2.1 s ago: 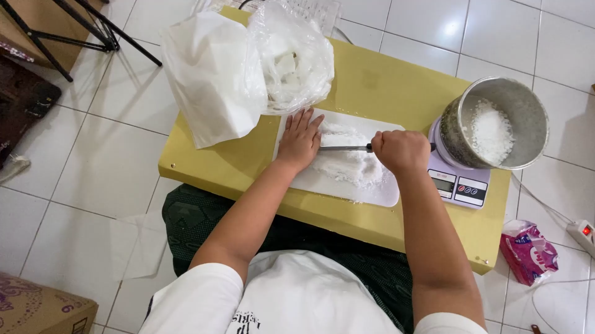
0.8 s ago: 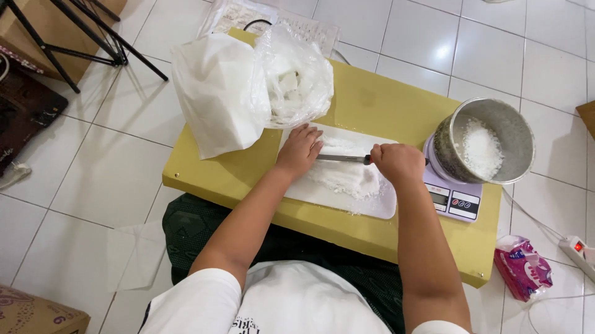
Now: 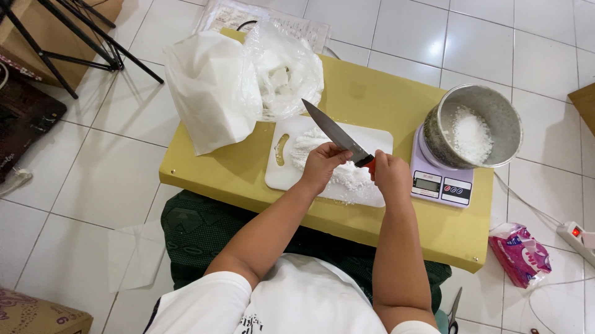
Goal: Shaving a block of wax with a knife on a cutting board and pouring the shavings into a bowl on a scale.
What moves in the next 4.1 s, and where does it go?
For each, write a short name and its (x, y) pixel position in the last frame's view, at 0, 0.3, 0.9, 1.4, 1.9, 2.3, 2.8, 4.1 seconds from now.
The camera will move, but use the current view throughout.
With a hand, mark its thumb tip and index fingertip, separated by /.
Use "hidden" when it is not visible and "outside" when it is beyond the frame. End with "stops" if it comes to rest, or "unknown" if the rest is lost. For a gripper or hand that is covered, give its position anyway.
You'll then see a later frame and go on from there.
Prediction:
kitchen knife with red and black handle: (349, 146) (353, 144) (362, 143) (373, 150) (371, 155) (375, 157) (382, 168) (369, 158)
left hand: (353, 155)/(345, 150) (361, 163)/(355, 156) (349, 160)/(350, 157) (348, 208)/(356, 175) (350, 170)/(344, 170) (340, 163)/(331, 167) (297, 148)/(297, 142) (359, 153)/(359, 149)
right hand: (378, 157)/(369, 175) (380, 154)/(370, 174) (391, 150)/(372, 175) (391, 160)/(378, 180) (375, 183)/(380, 180) (376, 183)/(386, 175) (384, 190)/(396, 183) (423, 165)/(423, 164)

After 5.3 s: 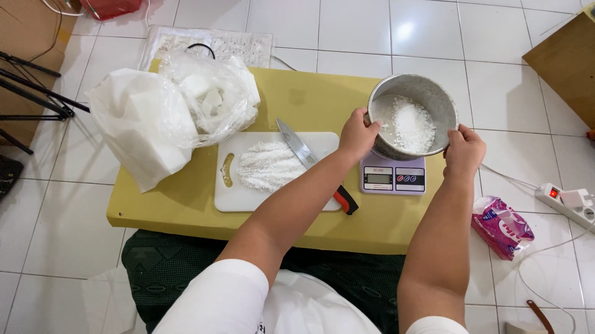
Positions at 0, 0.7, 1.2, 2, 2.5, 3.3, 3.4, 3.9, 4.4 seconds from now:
kitchen knife with red and black handle: (314, 165) (314, 165) (314, 165) (314, 165) (314, 169) (316, 166) (317, 167) (328, 167) (325, 168)
round metal pot: (412, 118) (401, 126) (394, 132) (319, 164) stops
left hand: (378, 121)/(369, 111) (366, 129)/(355, 117) (357, 127)/(346, 117) (301, 156)/(299, 149) (219, 176)/(212, 165) (227, 168)/(223, 171) (227, 164)/(223, 169) (218, 168)/(222, 178) (207, 175)/(213, 185)
right hand: (453, 137)/(445, 127) (442, 140)/(443, 135) (451, 137)/(453, 135) (344, 179)/(343, 177) (327, 194)/(340, 178) (332, 191)/(342, 180) (333, 193)/(341, 182) (342, 194)/(351, 183) (342, 194)/(353, 180)

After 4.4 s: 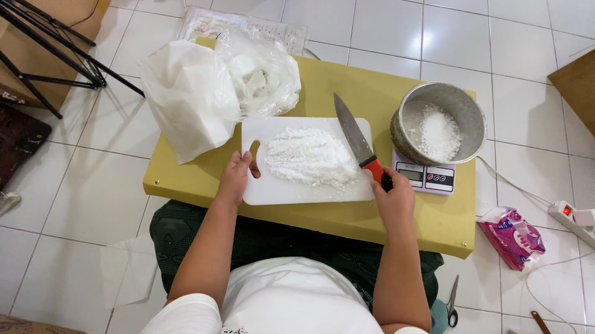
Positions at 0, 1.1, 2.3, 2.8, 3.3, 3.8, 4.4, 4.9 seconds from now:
kitchen knife with red and black handle: (364, 155) hidden (373, 172) stops
white plastic cutting board: (308, 161) (311, 157) (352, 131) (339, 130) (326, 129) stops
lavender digital kitchen scale: (424, 172) (424, 172) (419, 184) (394, 183) (388, 179) (393, 174) stops
left hand: (246, 151)/(250, 162) (238, 151)/(242, 158) (277, 126)/(281, 130) (262, 128)/(267, 132) (253, 126)/(257, 134) (252, 126)/(255, 134) (254, 123)/(259, 130) (251, 123)/(256, 128)
right hand: (375, 183)/(387, 170) (371, 179)/(380, 168) (447, 170)/(447, 166) (420, 162)/(419, 155) (412, 165)/(414, 155) (398, 177)/(415, 156) stops

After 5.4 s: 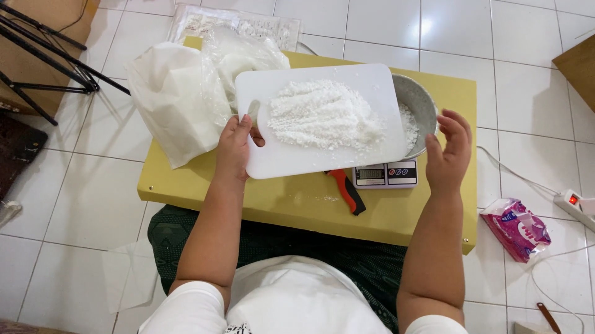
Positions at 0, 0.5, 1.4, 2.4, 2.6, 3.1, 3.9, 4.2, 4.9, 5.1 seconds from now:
white plastic cutting board: (320, 121) (332, 116) (320, 109) (311, 102) (320, 106) (325, 109) (318, 105) (314, 102) (320, 104) (329, 107)
left hand: (245, 116)/(253, 121) (259, 110)/(267, 113) (253, 102)/(260, 105) (243, 97)/(250, 99) (253, 100)/(258, 103) (260, 102)/(267, 106) (251, 98)/(258, 101) (245, 97)/(252, 99) (252, 99)/(260, 100) (262, 101)/(268, 104)
right hand: (431, 136)/(439, 118) (346, 134)/(345, 111) (361, 120)/(360, 114) (400, 116)/(397, 110) (358, 122)/(360, 100) (329, 133)/(337, 93) (364, 123)/(365, 120) (384, 127)/(385, 124) (349, 114)/(351, 98) (299, 133)/(299, 92)

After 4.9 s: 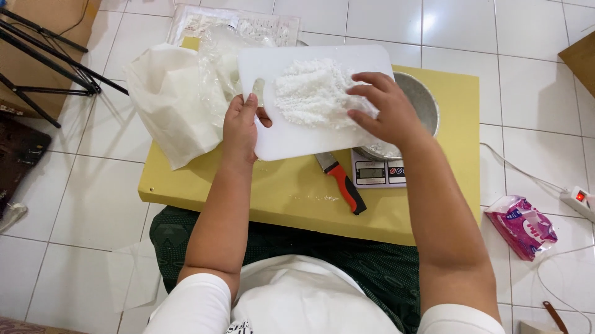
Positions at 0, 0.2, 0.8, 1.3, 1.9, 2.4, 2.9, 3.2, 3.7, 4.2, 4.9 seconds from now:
white plastic cutting board: (319, 102) (328, 105) (329, 108) (324, 104) (318, 100) (315, 96) (314, 95) (317, 97) (331, 104) (331, 99) (322, 90)
left hand: (250, 99)/(258, 100) (259, 101)/(266, 104) (261, 103)/(268, 105) (257, 99)/(262, 101) (255, 95)/(261, 98) (249, 92)/(254, 97) (245, 92)/(252, 96) (250, 95)/(257, 98) (268, 96)/(274, 105) (266, 94)/(273, 98) (258, 87)/(264, 92)
right hand: (348, 112)/(350, 95) (298, 132)/(297, 91) (314, 101)/(314, 98) (335, 108)/(334, 105) (361, 118)/(361, 114) (385, 124)/(384, 124) (408, 123)/(407, 119) (395, 98)/(393, 92) (352, 76)/(341, 61) (348, 104)/(349, 99) (390, 118)/(391, 117)

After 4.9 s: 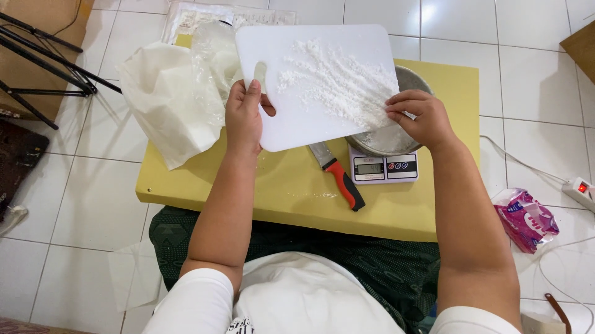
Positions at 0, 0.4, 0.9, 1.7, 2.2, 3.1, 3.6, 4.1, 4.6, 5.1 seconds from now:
white plastic cutting board: (318, 85) (317, 86) (321, 94) (329, 89) (329, 89) (329, 87) (331, 84) (324, 84) (328, 82) (333, 84)
left hand: (253, 84)/(259, 88) (251, 86)/(258, 89) (257, 88)/(263, 96) (264, 83)/(270, 93) (268, 82)/(274, 91) (267, 83)/(272, 86) (269, 82)/(275, 85) (263, 82)/(268, 85) (267, 80)/(273, 87) (273, 80)/(278, 86)
right hand: (388, 112)/(388, 111) (397, 118)/(397, 114) (382, 86)/(359, 74) (362, 79)/(350, 69) (321, 75)/(308, 61) (340, 109)/(342, 106) (326, 112)/(323, 104) (370, 121)/(371, 119) (360, 84)/(354, 78) (344, 87)/(335, 75)

